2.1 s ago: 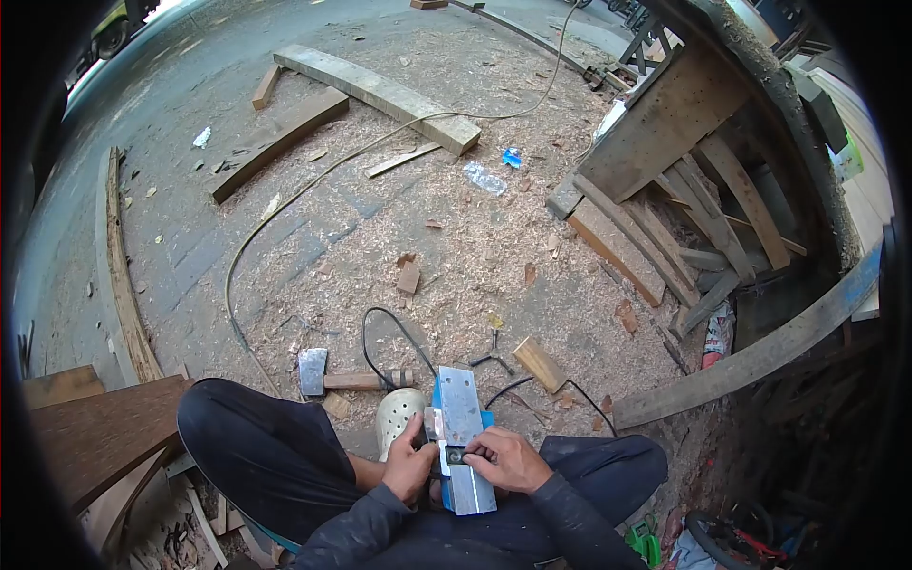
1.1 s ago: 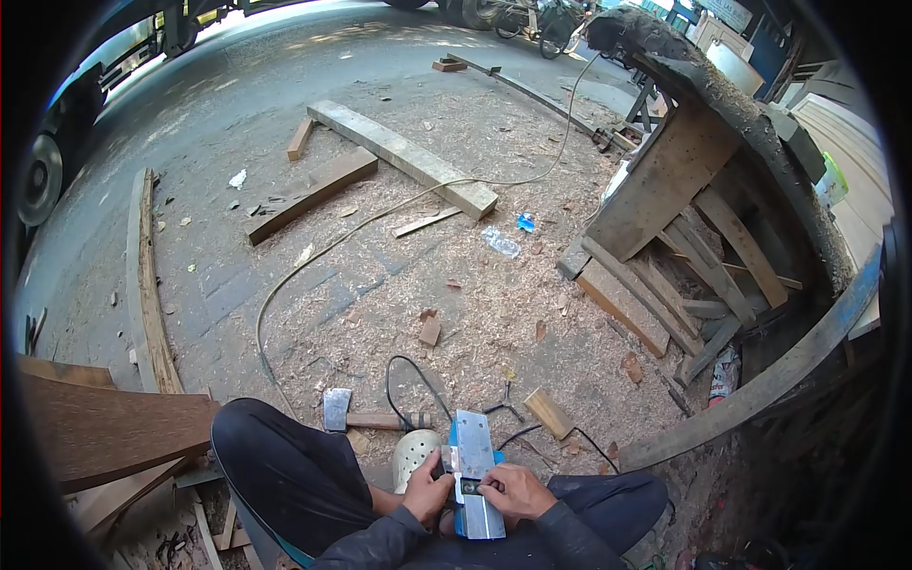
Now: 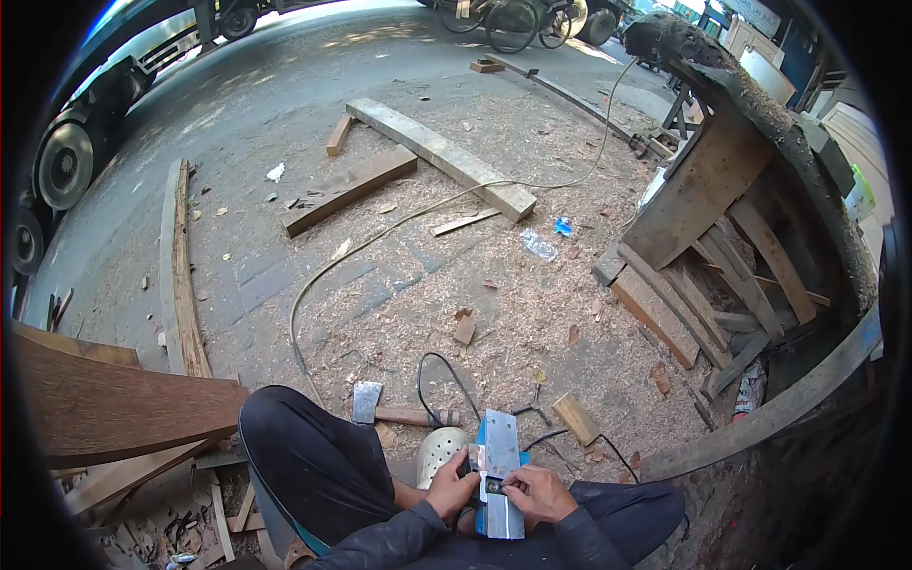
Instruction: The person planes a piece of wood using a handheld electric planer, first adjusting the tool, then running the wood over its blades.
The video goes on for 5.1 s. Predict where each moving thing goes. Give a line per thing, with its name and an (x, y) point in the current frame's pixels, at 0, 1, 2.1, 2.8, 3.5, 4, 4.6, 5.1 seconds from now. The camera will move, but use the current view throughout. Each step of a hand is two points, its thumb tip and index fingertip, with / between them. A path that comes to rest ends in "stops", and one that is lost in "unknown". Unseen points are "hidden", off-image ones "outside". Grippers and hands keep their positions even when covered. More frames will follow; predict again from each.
right hand: (505, 491)/(509, 486) (506, 490)/(509, 482) (504, 489)/(507, 483) (484, 498)/(488, 490) (486, 497)/(491, 491) (486, 498)/(489, 492) (489, 496)/(492, 488) (490, 496)/(496, 485)

